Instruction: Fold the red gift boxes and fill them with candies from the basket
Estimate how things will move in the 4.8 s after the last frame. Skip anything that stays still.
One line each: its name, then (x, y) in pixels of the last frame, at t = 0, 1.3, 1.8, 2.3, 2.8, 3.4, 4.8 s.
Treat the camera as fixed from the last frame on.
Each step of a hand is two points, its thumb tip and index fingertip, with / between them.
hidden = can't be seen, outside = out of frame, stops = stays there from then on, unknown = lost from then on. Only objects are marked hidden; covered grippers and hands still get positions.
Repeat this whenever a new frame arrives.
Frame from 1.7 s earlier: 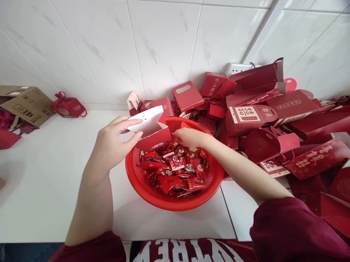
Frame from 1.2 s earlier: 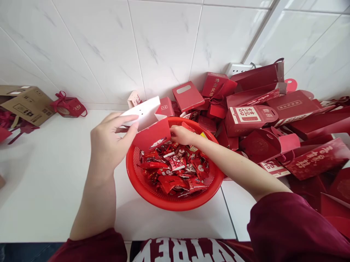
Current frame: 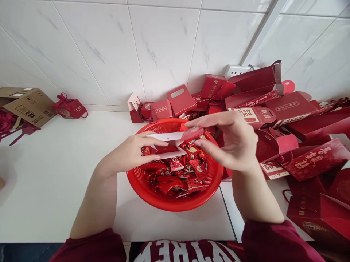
small red gift box: (166, 146) (162, 151) (147, 130) (151, 133) (160, 146) (159, 141) (175, 146)
left hand: (163, 155)/(168, 146) (153, 163)/(162, 155) (136, 129)/(137, 122) (143, 134)/(143, 125) (155, 159)/(160, 147) (155, 150)/(152, 117) (172, 142)/(171, 135)
right hand: (198, 140)/(201, 126) (192, 134)/(188, 133) (187, 145)/(181, 148) (184, 157)/(176, 155) (196, 136)/(191, 132) (176, 133)/(170, 121) (189, 134)/(180, 134)

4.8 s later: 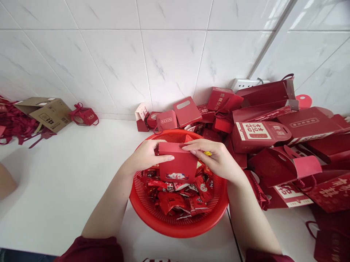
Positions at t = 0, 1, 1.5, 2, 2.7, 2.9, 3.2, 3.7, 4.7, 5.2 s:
small red gift box: (178, 162) (127, 114) (132, 115) stops
red gift box with oval window: (187, 111) (187, 111) (187, 111) (187, 111) (187, 111) (187, 111) (187, 111) (186, 136) (184, 176) (176, 160)
left hand: (175, 157)/(175, 149) (124, 109)/(120, 111) (137, 112)/(134, 109) (139, 124)/(139, 124) (167, 156)/(170, 155) (166, 157)/(169, 155) (166, 157)/(168, 156) (152, 135)/(153, 132) (163, 175)/(165, 179) (162, 157)/(168, 160)
right hand: (194, 151)/(184, 150) (218, 145)/(212, 140) (217, 143)/(211, 139) (242, 139)/(236, 138) (249, 137)/(237, 133) (206, 129)/(201, 129) (192, 126)/(189, 124) (224, 131)/(218, 124) (208, 168)/(199, 176) (196, 154)/(187, 155)

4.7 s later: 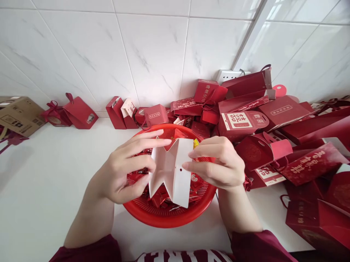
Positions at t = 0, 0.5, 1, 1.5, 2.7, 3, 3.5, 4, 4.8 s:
red gift box with oval window: (171, 171) (163, 155) (155, 144) (159, 144) (160, 142) (156, 130) (156, 129) (156, 130) (160, 148)
large red, gold and white snack packet: hidden hidden (162, 194) (174, 161) (199, 134) (175, 144) (171, 156) (171, 158) (182, 136)
left hand: (149, 172)/(151, 176) (148, 154)/(155, 157) (131, 140)/(140, 143) (145, 149)/(149, 143) (152, 141)/(152, 135) (174, 160)/(173, 152) (167, 154)/(164, 153) (169, 157)/(166, 159) (158, 151)/(163, 148)
right hand: (192, 161)/(184, 169) (182, 148)/(172, 149) (169, 194)/(171, 187) (177, 163)/(174, 168) (195, 134)/(190, 131) (180, 151)/(174, 141) (177, 159)/(176, 161) (174, 157)/(170, 156) (174, 148)/(171, 138)

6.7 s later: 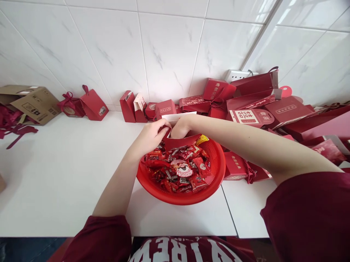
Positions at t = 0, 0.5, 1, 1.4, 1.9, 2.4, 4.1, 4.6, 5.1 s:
red gift box with oval window: (181, 135) (180, 135) (181, 128) (168, 121) (168, 128) (167, 120) (182, 140) (169, 127) (186, 149)
small orange-red wrapped candy: hidden hidden hidden hidden hidden hidden (206, 164) (196, 123) hidden
left hand: (168, 128)/(172, 131) (168, 129)/(171, 131) (174, 137)/(171, 123) (165, 132)/(161, 118) (157, 131)/(156, 133) (151, 123)/(154, 125) (165, 141)/(169, 145) (156, 129)/(158, 126) (166, 150)/(171, 158)

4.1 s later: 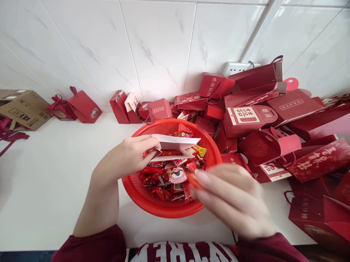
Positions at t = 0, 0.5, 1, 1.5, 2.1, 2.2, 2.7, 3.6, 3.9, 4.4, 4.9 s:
red gift box with oval window: (172, 147) (158, 133) (174, 160) (177, 159) (173, 155) (174, 156) (170, 151) (162, 147) (159, 141) (158, 139) (157, 137)
small orange-red wrapped candy: (194, 180) (185, 130) hidden hidden hidden hidden hidden hidden hidden hidden hidden
left hand: (152, 149)/(157, 153) (144, 136)/(145, 132) (150, 162)/(156, 170) (156, 164)/(163, 168) (173, 170)/(178, 176) (172, 170)/(178, 176) (182, 167)/(182, 168) (149, 153)/(162, 150) (146, 152)/(156, 144) (147, 149)/(153, 142) (142, 143)/(149, 144)
right hand: (192, 184)/(178, 184) (199, 144)/(190, 139) (217, 146)/(209, 141) (200, 195)/(180, 191) (197, 171)/(191, 182) (195, 170)/(192, 182) (187, 167)/(185, 174) (176, 156)/(163, 158) (199, 154)/(192, 162) (189, 170)/(171, 162) (188, 169)/(182, 170)

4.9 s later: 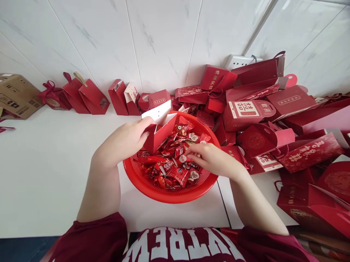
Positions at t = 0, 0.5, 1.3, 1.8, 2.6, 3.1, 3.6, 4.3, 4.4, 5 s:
red gift box with oval window: (160, 127) (162, 127) (162, 127) (164, 126) (174, 141) (170, 135) (160, 131) (175, 136) stops
flat red candy packet: hidden hidden (198, 139) (196, 140) (209, 135) (194, 126) hidden hidden hidden hidden
left hand: (145, 132)/(151, 133) (148, 134)/(154, 133) (146, 132)/(153, 134) (143, 129)/(149, 132) (143, 139)/(156, 145) (143, 138)/(157, 140) (144, 125)/(151, 122) (158, 137)/(167, 143) (160, 136)/(167, 141) (162, 130)/(158, 92)
right hand: (189, 158)/(183, 160) (191, 167)/(176, 169) (199, 142)/(192, 134) (197, 145)/(195, 140) (206, 135)/(205, 136) (213, 129)/(208, 126) (168, 109)/(159, 119) (193, 149)/(183, 123) (193, 146)/(184, 122) (195, 130)/(187, 127)

